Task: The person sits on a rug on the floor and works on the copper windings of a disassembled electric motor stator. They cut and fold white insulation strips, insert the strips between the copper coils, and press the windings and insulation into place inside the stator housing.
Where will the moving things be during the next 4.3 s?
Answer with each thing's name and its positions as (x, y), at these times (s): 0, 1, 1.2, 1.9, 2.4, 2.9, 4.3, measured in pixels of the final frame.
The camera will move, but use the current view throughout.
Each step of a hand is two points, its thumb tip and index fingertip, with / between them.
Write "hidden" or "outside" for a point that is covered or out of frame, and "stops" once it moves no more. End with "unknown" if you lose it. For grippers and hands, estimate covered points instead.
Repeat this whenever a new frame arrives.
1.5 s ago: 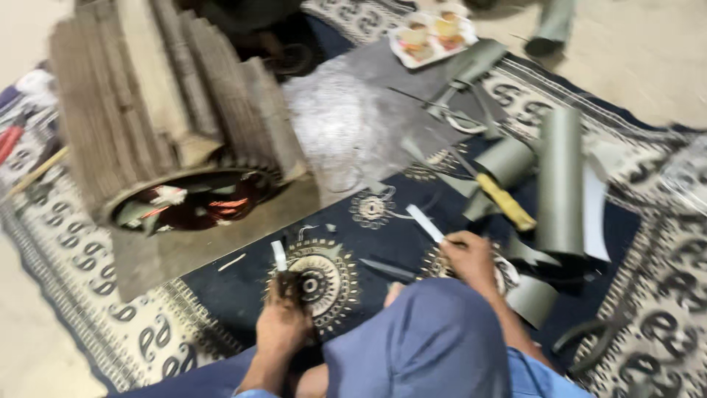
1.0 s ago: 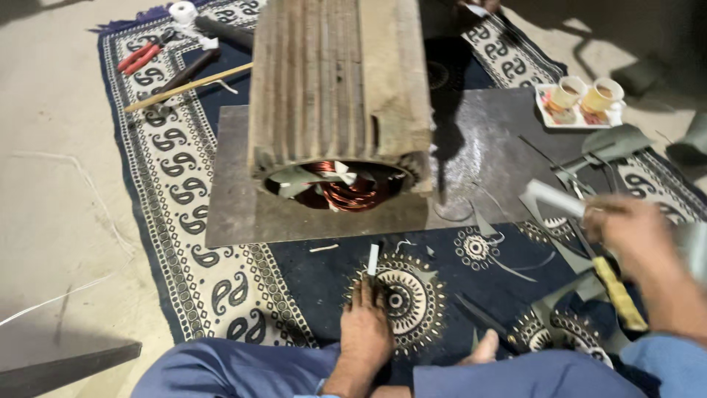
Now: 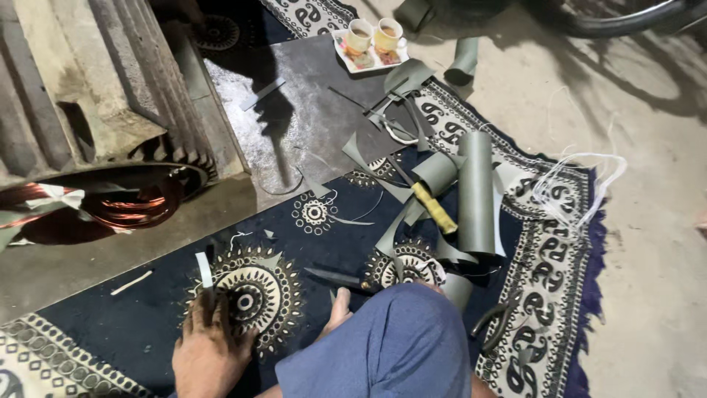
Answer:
white insulation strip: (204, 270) (216, 264) (215, 262) (207, 284) (215, 282) (200, 287) (211, 278)
dark metal scissors: (340, 280) (289, 138) (265, 82) stops
left hand: (253, 329)/(219, 289) (257, 332)/(224, 290) (256, 328)/(225, 287) (249, 310)/(241, 302) (199, 296)/(189, 291) (169, 302)/(164, 296) (183, 282)/(174, 278)
right hand: (389, 301)/(399, 279) (296, 142)/(298, 121) (268, 185)/(271, 167) (413, 234)/(419, 224) (427, 291)/(428, 282) (411, 270)/(415, 249) (345, 333)/(327, 315)

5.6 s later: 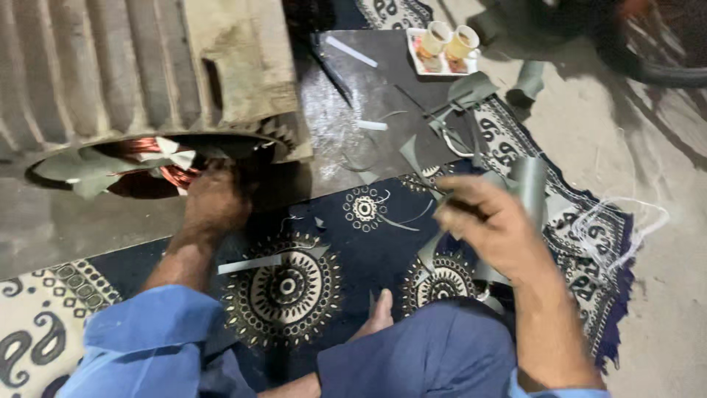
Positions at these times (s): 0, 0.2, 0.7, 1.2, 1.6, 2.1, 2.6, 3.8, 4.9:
wide white insulation sheet: (542, 248) (542, 248) (542, 248) (542, 248) (542, 248) (542, 248) (542, 248) (542, 248) (536, 233)
left hand: (260, 181)/(241, 165) (253, 192)/(241, 162) (192, 250)/(194, 253) (217, 252)/(218, 246) (129, 230)/(151, 235) outside (51, 215)/(70, 225) (200, 280)/(204, 264) (223, 282)/(227, 266)
right hand: (439, 224)/(434, 195) (512, 209)/(514, 200) (559, 269)/(559, 268) (532, 256)/(530, 257) (404, 263)/(401, 243) (385, 297)/(380, 267) (386, 298)/(385, 267) (362, 371)/(366, 341) (539, 273)/(537, 253)

